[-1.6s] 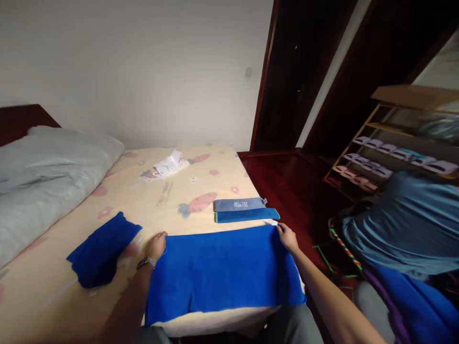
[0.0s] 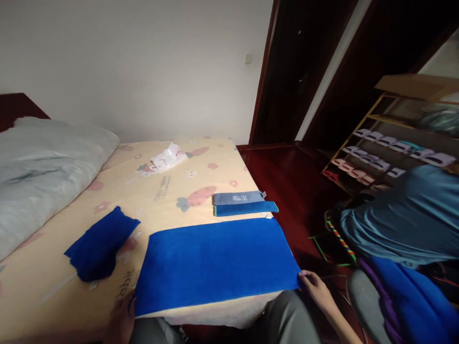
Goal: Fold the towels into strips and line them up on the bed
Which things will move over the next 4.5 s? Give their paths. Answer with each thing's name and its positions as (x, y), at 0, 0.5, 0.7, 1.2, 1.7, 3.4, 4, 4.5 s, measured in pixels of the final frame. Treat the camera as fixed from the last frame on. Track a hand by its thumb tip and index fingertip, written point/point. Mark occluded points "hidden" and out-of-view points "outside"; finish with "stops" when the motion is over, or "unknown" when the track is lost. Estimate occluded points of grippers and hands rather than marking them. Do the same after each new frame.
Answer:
large blue towel: (217, 265) (208, 266) (208, 263) (211, 263) (199, 266) (160, 281) outside (217, 270)
left hand: (131, 302)/(135, 295) (285, 290)/(286, 272) (301, 285)/(306, 276) (297, 288)/(296, 278) (207, 291)/(207, 298) unknown
right hand: (300, 272)/(299, 273) (274, 219)/(275, 218) (273, 218)/(272, 218) (272, 214)/(271, 216) (213, 221)/(209, 219) (228, 233)/(223, 230) (308, 325)/(306, 321) (237, 221)/(239, 223)

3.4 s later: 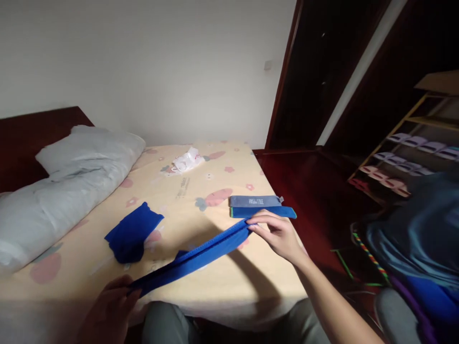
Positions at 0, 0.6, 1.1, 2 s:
large blue towel: (195, 258) (252, 343) (235, 265) (234, 255)
right hand: (251, 227)/(247, 223) (326, 314)/(324, 311) (255, 221)/(256, 224) (264, 261)/(266, 255)

